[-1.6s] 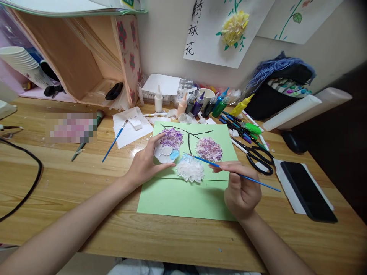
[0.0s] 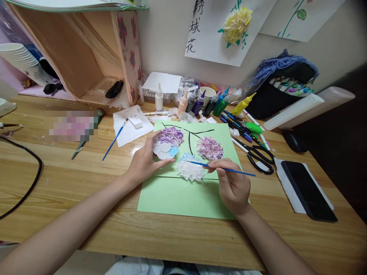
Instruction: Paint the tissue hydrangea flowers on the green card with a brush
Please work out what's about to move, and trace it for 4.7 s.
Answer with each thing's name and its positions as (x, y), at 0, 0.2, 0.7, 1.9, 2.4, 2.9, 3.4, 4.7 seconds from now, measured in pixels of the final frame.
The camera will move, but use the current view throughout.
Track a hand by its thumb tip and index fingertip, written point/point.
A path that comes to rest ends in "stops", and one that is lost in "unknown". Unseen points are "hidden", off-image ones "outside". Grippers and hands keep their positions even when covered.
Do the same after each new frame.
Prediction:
thin blue paintbrush: (220, 168) (214, 169) (218, 170) (214, 167) (216, 166) (229, 163) (227, 163) (228, 166)
left hand: (172, 159)/(162, 131) (172, 159)/(162, 131) (172, 159)/(162, 131) (174, 165)/(168, 134) (175, 166)/(168, 135) (173, 160)/(163, 131) stops
right hand: (215, 169)/(208, 168) (212, 170)/(205, 169) (215, 170)/(207, 169) (215, 170)/(206, 167) (217, 169)/(209, 166) (234, 162)/(223, 163) (227, 163)/(218, 164) (228, 167)/(218, 169)

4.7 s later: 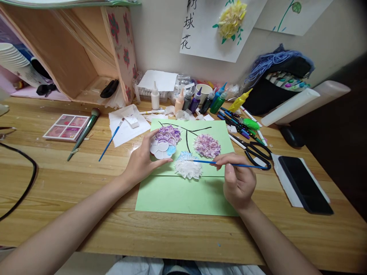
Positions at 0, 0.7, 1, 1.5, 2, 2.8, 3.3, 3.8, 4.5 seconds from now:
thin blue paintbrush: (225, 163) (221, 163) (225, 157) (221, 159) (218, 162) (226, 162) (223, 163) (223, 165) (216, 166)
right hand: (224, 164)/(215, 166) (221, 163)/(213, 166) (228, 155)/(219, 157) (223, 160)/(213, 158) (220, 164)/(211, 162) (227, 163)/(217, 165) (226, 164)/(216, 166) (224, 165)/(215, 168) (217, 169)/(209, 168)

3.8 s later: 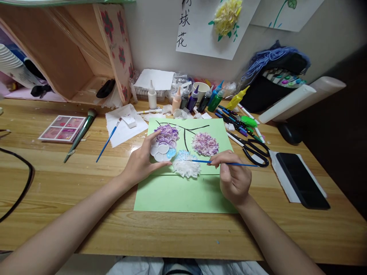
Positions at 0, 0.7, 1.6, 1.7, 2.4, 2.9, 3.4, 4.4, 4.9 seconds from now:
thin blue paintbrush: (220, 163) (213, 164) (231, 158) (228, 159) (230, 159) (225, 160) (231, 157) (232, 157) (228, 158)
right hand: (221, 163)/(212, 166) (214, 167)/(206, 167) (234, 157)/(224, 161) (231, 158)/(221, 161) (231, 158)/(223, 162) (226, 159)/(218, 162) (232, 157)/(222, 161) (232, 156)/(222, 160) (230, 158)/(221, 161)

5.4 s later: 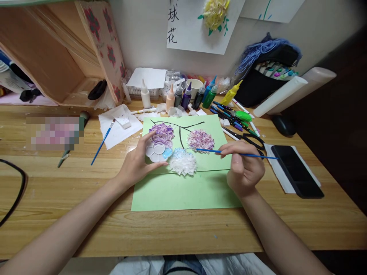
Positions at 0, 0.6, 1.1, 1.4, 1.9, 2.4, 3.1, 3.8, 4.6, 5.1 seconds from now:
thin blue paintbrush: (232, 154) (207, 159) (223, 151) (213, 154) (216, 152) (209, 156) (208, 158) (209, 160) (204, 156) (211, 157)
right hand: (231, 152)/(221, 154) (210, 161)/(202, 163) (227, 146)/(219, 151) (217, 151)/(210, 155) (218, 149)/(211, 154) (214, 152)/(207, 157) (211, 157)/(203, 161) (211, 160)/(203, 164) (206, 158)/(198, 158) (212, 157)/(205, 160)

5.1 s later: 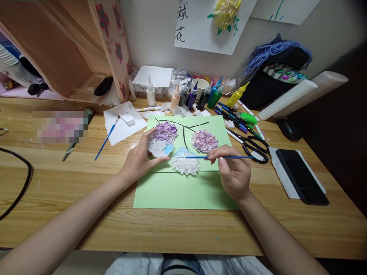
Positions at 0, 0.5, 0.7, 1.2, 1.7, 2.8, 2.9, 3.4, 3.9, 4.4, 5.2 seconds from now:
thin blue paintbrush: (216, 157) (211, 160) (216, 159) (209, 159) (215, 156) (209, 156) (209, 156) (208, 155) (206, 157) (206, 161) (207, 161)
right hand: (217, 157)/(210, 160) (214, 160)/(207, 163) (216, 160)/(208, 162) (212, 160)/(204, 162) (218, 155)/(208, 159) (211, 158)/(203, 159) (213, 158)/(204, 158) (210, 155)/(200, 156) (209, 158)/(200, 159) (210, 162)/(201, 165) (211, 162)/(202, 165)

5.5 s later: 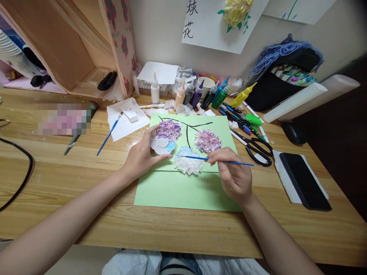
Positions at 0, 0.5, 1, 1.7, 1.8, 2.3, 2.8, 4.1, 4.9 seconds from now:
thin blue paintbrush: (215, 160) (213, 163) (216, 163) (211, 159) (218, 157) (222, 156) (218, 163) (214, 176) (214, 174)
right hand: (218, 161)/(208, 164) (215, 164)/(205, 168) (220, 164)/(210, 167) (216, 162)/(206, 160) (222, 159)/(211, 159) (226, 157)/(215, 159) (222, 161)/(212, 166) (214, 176)/(202, 179) (215, 174)/(204, 178)

